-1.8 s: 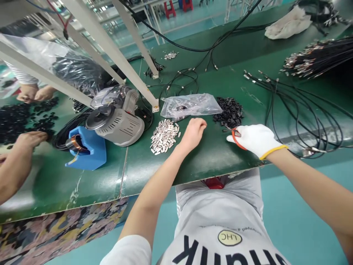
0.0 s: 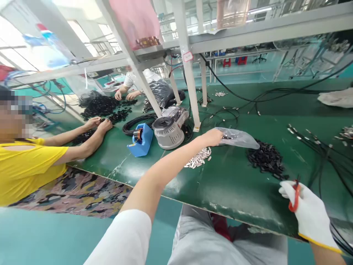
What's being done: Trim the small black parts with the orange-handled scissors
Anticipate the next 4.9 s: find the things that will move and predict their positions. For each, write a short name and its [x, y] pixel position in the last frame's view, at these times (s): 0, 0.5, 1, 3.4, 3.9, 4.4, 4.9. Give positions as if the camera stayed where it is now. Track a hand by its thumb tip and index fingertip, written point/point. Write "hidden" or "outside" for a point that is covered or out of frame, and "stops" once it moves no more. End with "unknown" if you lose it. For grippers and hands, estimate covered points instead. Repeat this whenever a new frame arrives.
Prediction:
orange-handled scissors: [296, 194] [295, 193] [294, 194] hidden [252, 167] [250, 166] [243, 171]
clear plastic bag of parts: [236, 138] hidden hidden [221, 138] stops
small black connector part: hidden hidden hidden [211, 169] [216, 171] [219, 170] [234, 164]

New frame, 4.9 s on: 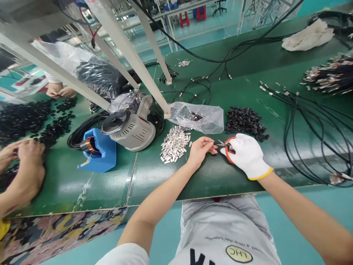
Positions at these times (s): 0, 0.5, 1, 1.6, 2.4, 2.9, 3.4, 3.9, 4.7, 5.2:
orange-handled scissors: [227, 148] [222, 149] [221, 150] [221, 150] [222, 151] [221, 154] [220, 153] [221, 155] stops
small black connector part: [216, 146] [209, 144] [208, 143] [208, 143] [209, 143] [210, 145] [208, 143] [209, 145] stops
left hand: [215, 143]/[212, 142] [209, 142]/[208, 142] [208, 141]/[207, 143] [209, 142]/[207, 143] [208, 142]/[208, 142] [208, 142]/[210, 145] [207, 141]/[208, 145] [208, 143]/[209, 147] [210, 145]/[211, 147] [210, 145]/[211, 147]
right hand: [224, 149]/[230, 149] [219, 149]/[227, 146] [217, 152]/[229, 148] [217, 154]/[229, 149] [217, 154]/[231, 151] [213, 157]/[228, 156] [212, 155]/[228, 156] [211, 155]/[227, 156] [213, 157]/[227, 158] [215, 158]/[230, 156]

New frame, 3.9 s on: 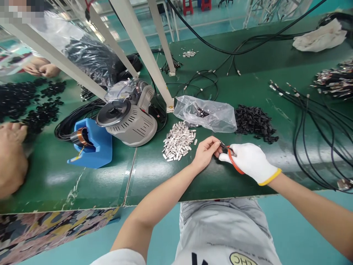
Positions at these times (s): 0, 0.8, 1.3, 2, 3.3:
left hand: [221, 142]/[220, 146] [223, 145]/[222, 147] [223, 145]/[222, 147] [223, 144]/[222, 147] [229, 149]/[224, 148]

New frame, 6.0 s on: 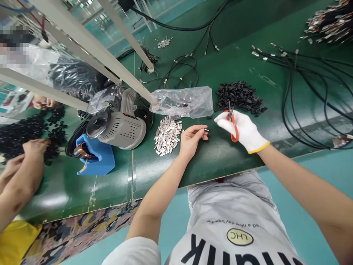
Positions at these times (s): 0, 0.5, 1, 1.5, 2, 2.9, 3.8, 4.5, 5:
orange-handled scissors: [233, 124] [227, 127] [221, 130] [215, 134] [215, 134] [216, 137] [211, 136] stops
small black connector part: [206, 130] [207, 130] [202, 129] [202, 130] [202, 129] [202, 131] [201, 130] [199, 128] [198, 128]

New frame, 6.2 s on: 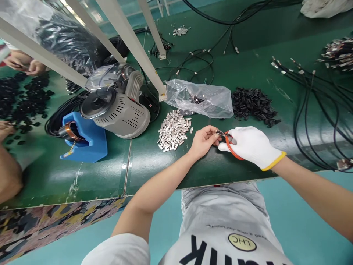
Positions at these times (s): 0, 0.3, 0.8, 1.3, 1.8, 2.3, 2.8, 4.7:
orange-handled scissors: [229, 142] [227, 141] [230, 143] [229, 143] [232, 145] [233, 145] [234, 147] [267, 139]
small black connector part: [219, 132] [217, 130] [221, 134] [220, 133] [222, 136] [224, 136] [226, 138] [238, 122]
left hand: [222, 134]/[219, 134] [221, 133]/[218, 133] [224, 136]/[221, 136] [223, 136]/[221, 135] [226, 138]/[222, 139] [227, 139]/[222, 139] [230, 141]/[223, 142] [222, 125]/[224, 118]
right hand: [221, 146]/[234, 142] [219, 143]/[234, 142] [223, 146]/[238, 143] [222, 144]/[237, 145] [224, 148]/[239, 145] [225, 148]/[241, 145] [224, 150]/[241, 147] [255, 133]/[259, 141]

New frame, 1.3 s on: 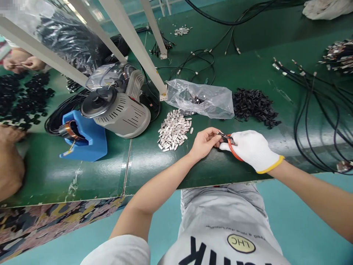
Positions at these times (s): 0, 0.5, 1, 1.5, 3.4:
orange-handled scissors: [230, 144] [232, 146] [234, 146] [235, 148] [268, 140]
small black connector part: [221, 134] [223, 137] [224, 137] [226, 139] [239, 123]
left hand: [224, 136]/[222, 135] [227, 139]/[222, 140] [228, 140]/[223, 140] [231, 142]/[223, 143] [222, 126]/[225, 118]
right hand: [222, 145]/[238, 146] [224, 149]/[240, 145] [226, 149]/[242, 146] [224, 150]/[242, 148] [256, 134]/[260, 142]

